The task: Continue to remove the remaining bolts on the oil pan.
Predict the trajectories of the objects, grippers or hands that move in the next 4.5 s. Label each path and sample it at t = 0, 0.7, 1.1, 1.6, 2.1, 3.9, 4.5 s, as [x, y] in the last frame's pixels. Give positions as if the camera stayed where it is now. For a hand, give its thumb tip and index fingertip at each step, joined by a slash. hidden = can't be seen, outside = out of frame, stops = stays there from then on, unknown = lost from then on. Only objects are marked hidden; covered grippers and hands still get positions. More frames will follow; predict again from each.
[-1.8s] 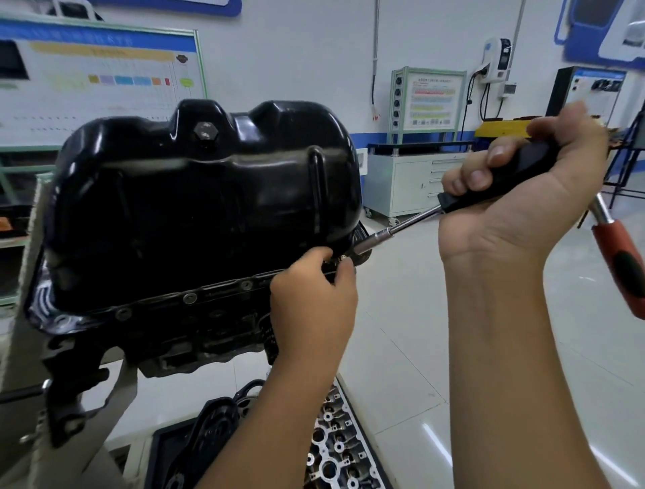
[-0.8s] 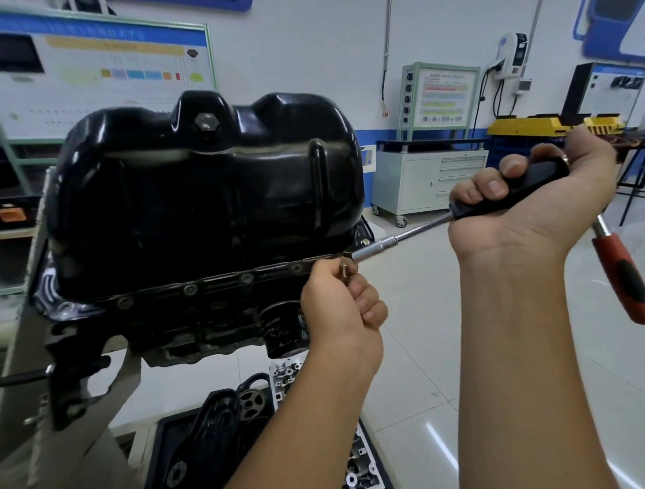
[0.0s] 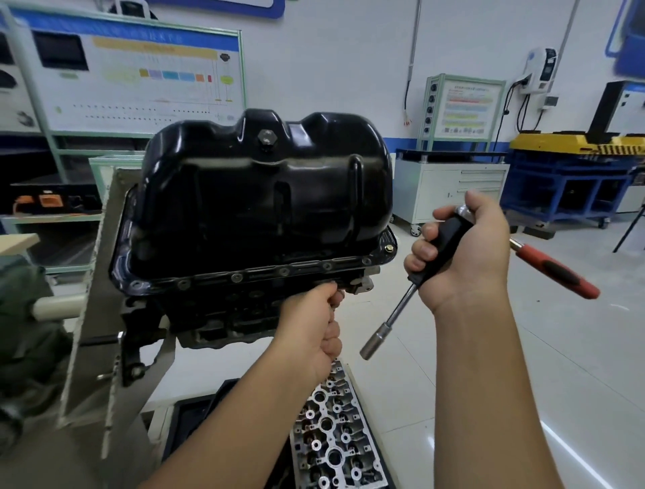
red-handled ratchet wrench: [539, 260] [212, 332] [45, 404] [41, 450] [74, 436] [31, 318] [19, 332]
black-handled socket driver: [420, 278] [59, 332] outside outside outside outside outside
engine block with black oil pan: [257, 232] [257, 232] [221, 253] [247, 245] [251, 246] [220, 257] [251, 246]
left hand: [337, 289]/[340, 301] outside outside outside outside outside outside
right hand: [462, 196]/[444, 217] [141, 227]/[95, 263] outside outside outside outside outside

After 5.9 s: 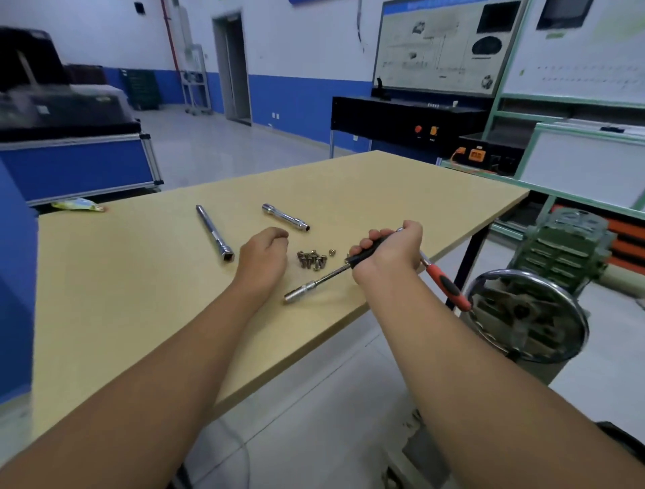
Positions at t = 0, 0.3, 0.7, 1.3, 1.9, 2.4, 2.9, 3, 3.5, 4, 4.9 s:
red-handled ratchet wrench: [438, 277] [425, 266] [427, 280] outside hidden hidden hidden hidden hidden hidden hidden
black-handled socket driver: [350, 263] [348, 264] [359, 262] outside hidden hidden hidden hidden hidden hidden hidden
left hand: [279, 240]/[292, 238] [314, 230]/[325, 230] [294, 208]/[311, 228] outside unknown
right hand: [394, 224]/[384, 235] [383, 221]/[372, 235] [402, 228]/[390, 238] outside unknown

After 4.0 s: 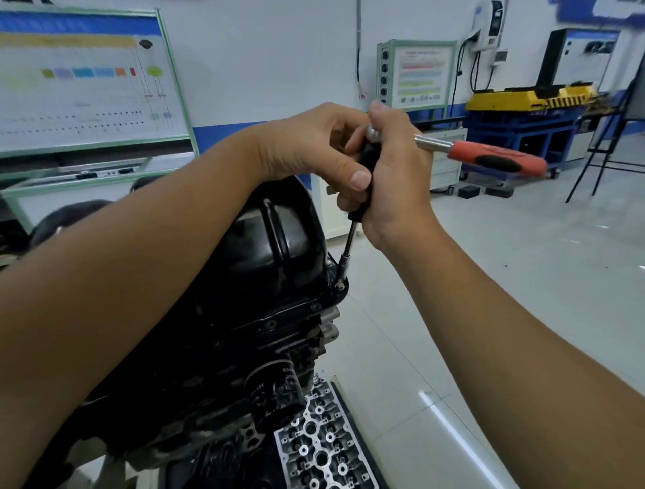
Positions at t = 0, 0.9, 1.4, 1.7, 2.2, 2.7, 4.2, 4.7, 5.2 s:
red-handled ratchet wrench: [464, 151] [449, 169] [444, 163] [444, 167] [442, 179] [422, 188] [412, 116] [420, 127] [406, 162]
left hand: [379, 190]/[374, 173] [359, 212]/[346, 199] [354, 215]/[366, 182] [357, 217]/[371, 189] [347, 213]/[355, 189] [344, 212]/[357, 182] [366, 199]/[366, 190] [359, 199]/[372, 174] [356, 189]/[369, 163]
right hand: [368, 112]/[361, 156] [352, 111]/[337, 135] [346, 108]/[327, 129] [350, 110]/[330, 134] [342, 109]/[326, 135] [338, 116]/[330, 136] [376, 111]/[366, 129] [370, 118]/[364, 128] [339, 144]/[361, 135]

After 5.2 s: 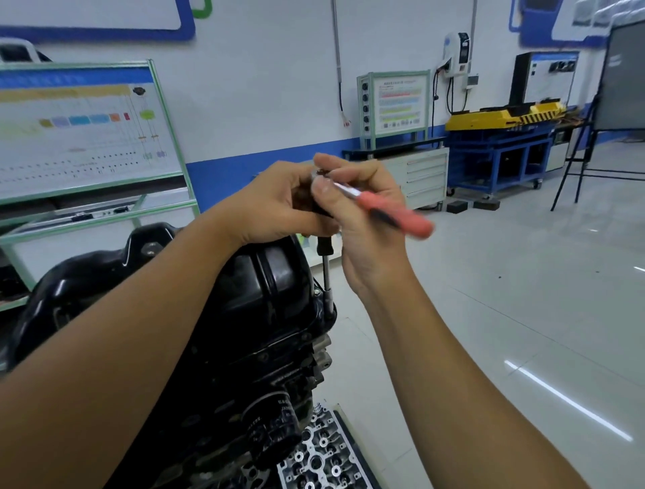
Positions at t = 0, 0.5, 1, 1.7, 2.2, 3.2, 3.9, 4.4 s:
red-handled ratchet wrench: [373, 203] [382, 175] [377, 189] [392, 196] [375, 204] [384, 174] [369, 196] [382, 173]
right hand: [314, 190]/[332, 182] [330, 172]/[321, 165] [319, 177]/[312, 167] [321, 183]/[330, 177] [316, 187]/[335, 182] [327, 165]/[323, 160] [314, 181]/[315, 173] [322, 167]/[310, 169]

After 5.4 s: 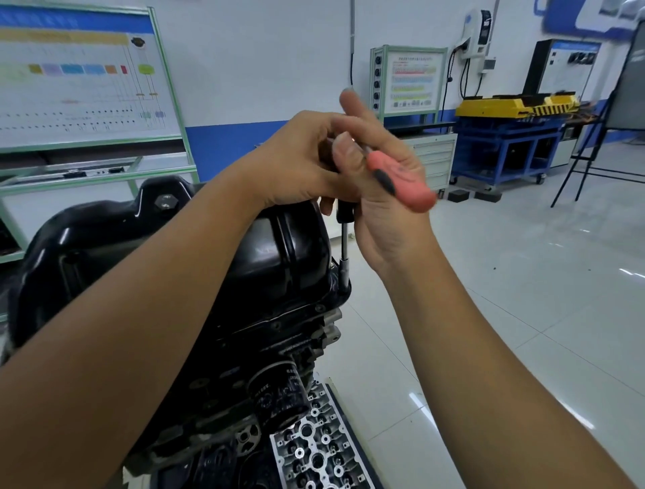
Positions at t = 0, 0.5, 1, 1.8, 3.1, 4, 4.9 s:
red-handled ratchet wrench: [388, 171] [436, 137] [420, 159] [485, 150] [559, 210] [462, 143] [401, 132]
black-handled socket driver: [346, 215] [354, 212] [353, 210] [380, 202] [441, 200] [371, 212] [355, 207]
left hand: [367, 192]/[380, 162] [362, 192]/[368, 164] [371, 196]/[389, 152] [334, 293]/[340, 298] [337, 268]/[342, 274] [377, 225]/[349, 220] [364, 205]/[353, 196]
right hand: [340, 141]/[336, 125] [382, 127]/[359, 118] [357, 135]/[353, 126] [451, 112]/[423, 111] [533, 140]/[509, 131] [411, 118]/[392, 126] [394, 86]/[406, 115]

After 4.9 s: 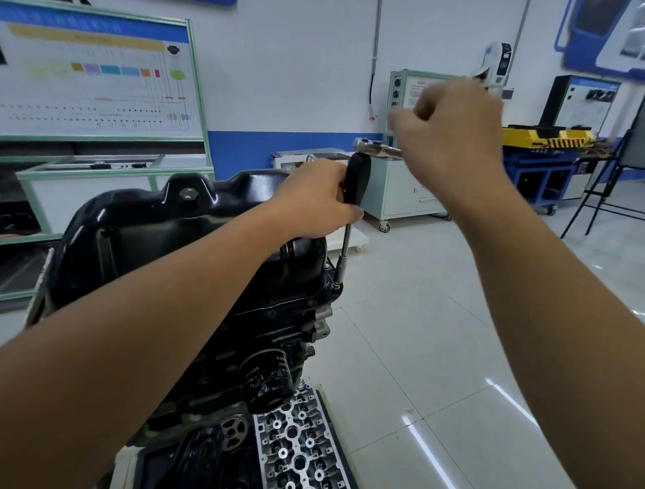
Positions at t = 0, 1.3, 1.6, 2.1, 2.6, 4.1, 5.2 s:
red-handled ratchet wrench: [393, 152] [415, 176] [415, 174] [421, 170] [409, 179] [431, 187] [368, 148]
black-handled socket driver: [351, 214] [337, 218] [338, 220] [344, 223] stops
left hand: [359, 213]/[349, 204] [351, 207]/[354, 188] [351, 212]/[358, 188] [355, 211]/[352, 193] [362, 211]/[362, 191] [366, 211]/[343, 202] [366, 222]/[350, 203]
right hand: [389, 113]/[399, 138] [351, 175]/[356, 164] [353, 178]/[356, 163] [367, 184]/[372, 168] [361, 187]/[370, 168] [325, 152]/[344, 148] [332, 173]/[350, 154]

